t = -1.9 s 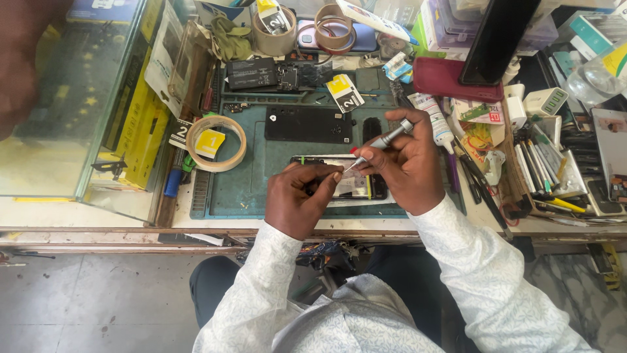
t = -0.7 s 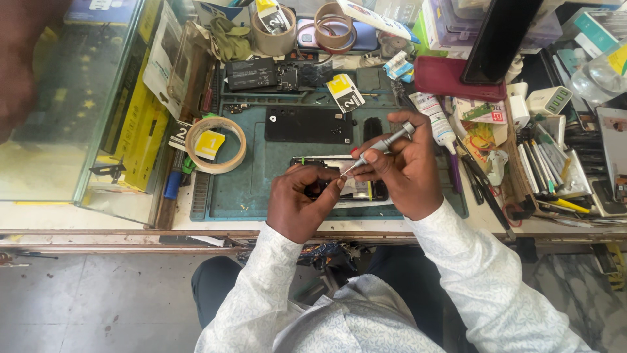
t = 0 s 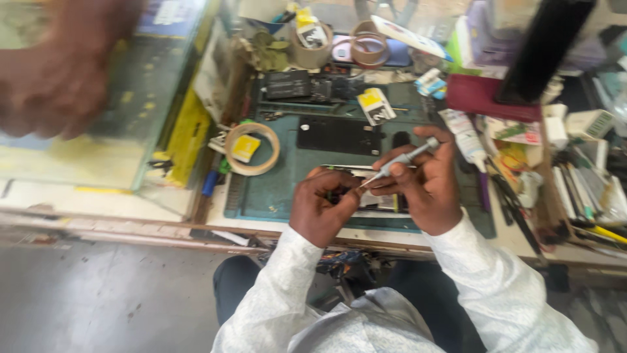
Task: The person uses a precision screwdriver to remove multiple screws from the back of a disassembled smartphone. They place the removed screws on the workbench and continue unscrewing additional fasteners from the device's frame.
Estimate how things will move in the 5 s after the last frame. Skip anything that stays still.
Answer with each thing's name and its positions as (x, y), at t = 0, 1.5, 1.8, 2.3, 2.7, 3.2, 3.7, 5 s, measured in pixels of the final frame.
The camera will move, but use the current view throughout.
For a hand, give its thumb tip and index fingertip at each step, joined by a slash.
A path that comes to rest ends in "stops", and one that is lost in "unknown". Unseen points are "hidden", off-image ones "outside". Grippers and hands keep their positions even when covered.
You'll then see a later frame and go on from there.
gray precision screwdriver: (400, 163) (391, 175) (424, 174) (449, 189) (444, 189) (435, 189) stops
left hand: (356, 192)/(359, 184) (347, 203)/(348, 196) (323, 198)/(326, 192) (330, 202)/(329, 199) (333, 207)/(330, 205) stops
right hand: (396, 165)/(416, 130) (383, 181)/(406, 142) (412, 183)/(439, 146) (436, 197)/(460, 164) (431, 196)/(450, 164) (436, 203)/(440, 161) (427, 201)/(433, 161) (427, 200)/(435, 166)

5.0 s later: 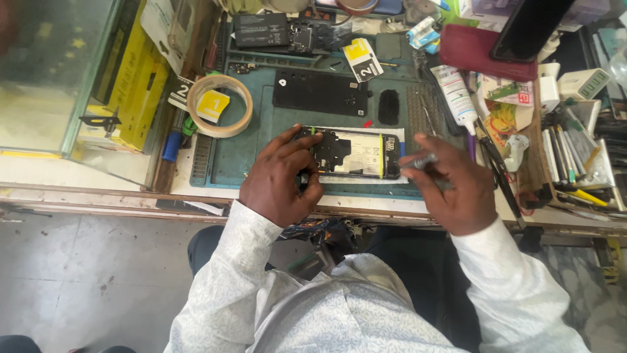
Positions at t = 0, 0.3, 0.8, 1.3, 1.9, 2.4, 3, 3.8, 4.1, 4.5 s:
gray precision screwdriver: (419, 163) (426, 156) (418, 159) (441, 154) (412, 177) (416, 183) (426, 202) (438, 203) (431, 190) (465, 123)
left hand: (310, 180)/(305, 175) (310, 180)/(307, 175) (310, 180)/(305, 175) (308, 179)/(305, 176) (341, 190)/(340, 189) (347, 190)/(343, 198) (348, 211)/(352, 210) (361, 205)/(359, 201) (365, 198)/(362, 193) (341, 178)/(319, 131)
right hand: (411, 171)/(421, 134) (411, 166)/(430, 125) (409, 177)/(430, 125) (428, 159)/(469, 115) (404, 188)/(453, 130) (406, 194)/(457, 149) (418, 212)/(471, 172) (423, 206)/(481, 183) (421, 198)/(472, 176) (453, 126)/(504, 94)

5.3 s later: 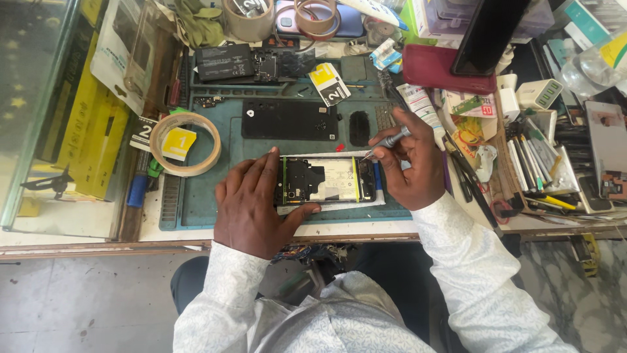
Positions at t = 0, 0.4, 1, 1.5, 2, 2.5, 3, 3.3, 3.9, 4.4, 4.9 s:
gray precision screwdriver: (387, 143) (376, 143) (377, 140) (381, 136) (377, 136) (376, 142) (372, 142) (376, 128) (336, 104) (341, 94) (331, 148)
left hand: (317, 210)/(269, 149) (319, 210)/(270, 149) (318, 209)/(270, 149) (318, 210)/(269, 150) (318, 209)/(270, 150) (318, 211)/(269, 151) (315, 213)/(267, 153) (315, 214)/(265, 155) (312, 216)/(267, 157) (313, 217)/(268, 157) (302, 199)/(296, 181)
right hand: (379, 151)/(399, 113) (375, 155)/(381, 112) (363, 147)/(367, 109) (366, 145)/(375, 103) (365, 150)/(373, 99) (369, 153)/(375, 103) (364, 154)/(361, 112) (366, 140)/(378, 89) (327, 106)/(328, 64) (331, 103)/(342, 54) (326, 151)/(340, 97)

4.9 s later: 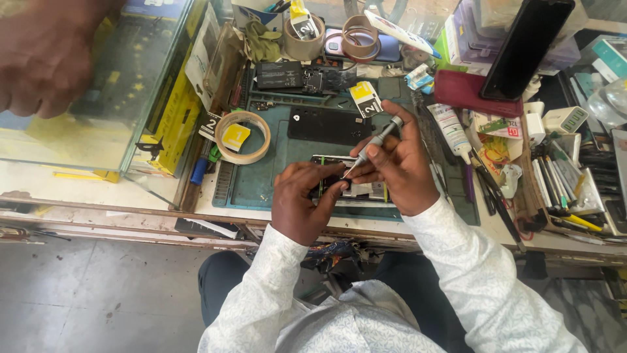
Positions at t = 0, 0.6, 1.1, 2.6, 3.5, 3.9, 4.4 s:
gray precision screwdriver: (373, 146) (374, 150) (378, 151) (440, 153) (424, 146) stops
left hand: (345, 187)/(341, 171) (342, 187)/(340, 179) (342, 188)/(342, 184) (357, 202)/(327, 150) (356, 199)/(324, 152) stops
right hand: (371, 147)/(385, 105) (370, 153)/(387, 109) (369, 157)/(394, 110) (427, 160)/(461, 126) (419, 157)/(433, 117) (416, 151)/(430, 112) (414, 155)/(429, 119)

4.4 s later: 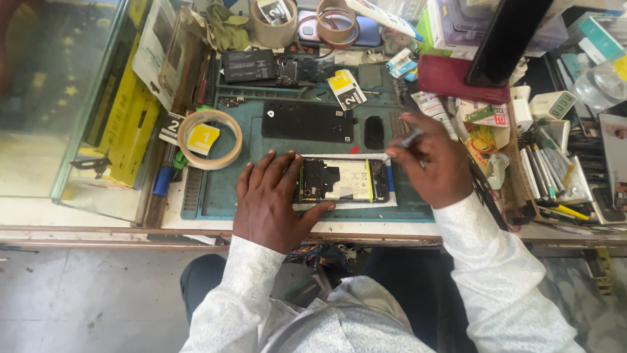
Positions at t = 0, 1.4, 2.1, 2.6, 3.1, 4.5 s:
gray precision screwdriver: (406, 142) (405, 144) (377, 102) (345, 93) (356, 90) (369, 93)
left hand: (331, 206)/(295, 155) (328, 206)/(293, 156) (331, 207)/(294, 156) (327, 205)/(292, 154) (326, 177)/(295, 137) (337, 121)/(339, 115)
right hand: (393, 151)/(407, 112) (392, 155)/(400, 117) (368, 111)/(385, 65) (338, 104)/(346, 62) (350, 94)/(371, 52) (370, 88)/(390, 57)

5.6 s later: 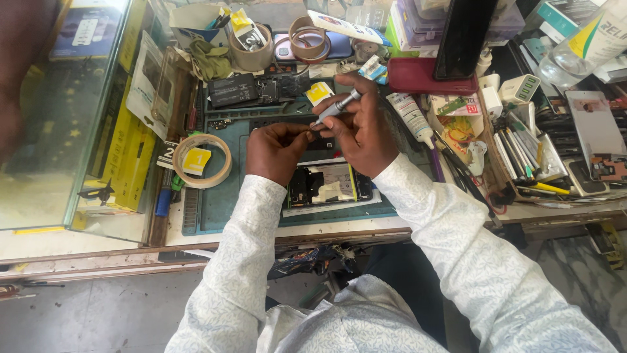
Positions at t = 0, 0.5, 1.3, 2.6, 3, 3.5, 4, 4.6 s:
gray precision screwdriver: (333, 111) (336, 110) (401, 149) (366, 161) (366, 160) (366, 161) (370, 163) (364, 166)
left hand: (310, 136)/(310, 131) (309, 139)/(311, 132) (276, 179)/(274, 175) (280, 192)/(277, 188) stops
right hand: (329, 121)/(340, 79) (328, 116)/(343, 78) (388, 157)/(412, 118) (369, 173)/(371, 132) (363, 170)/(360, 132) (361, 169)/(354, 133) (358, 174)/(362, 138) (365, 173)/(358, 133)

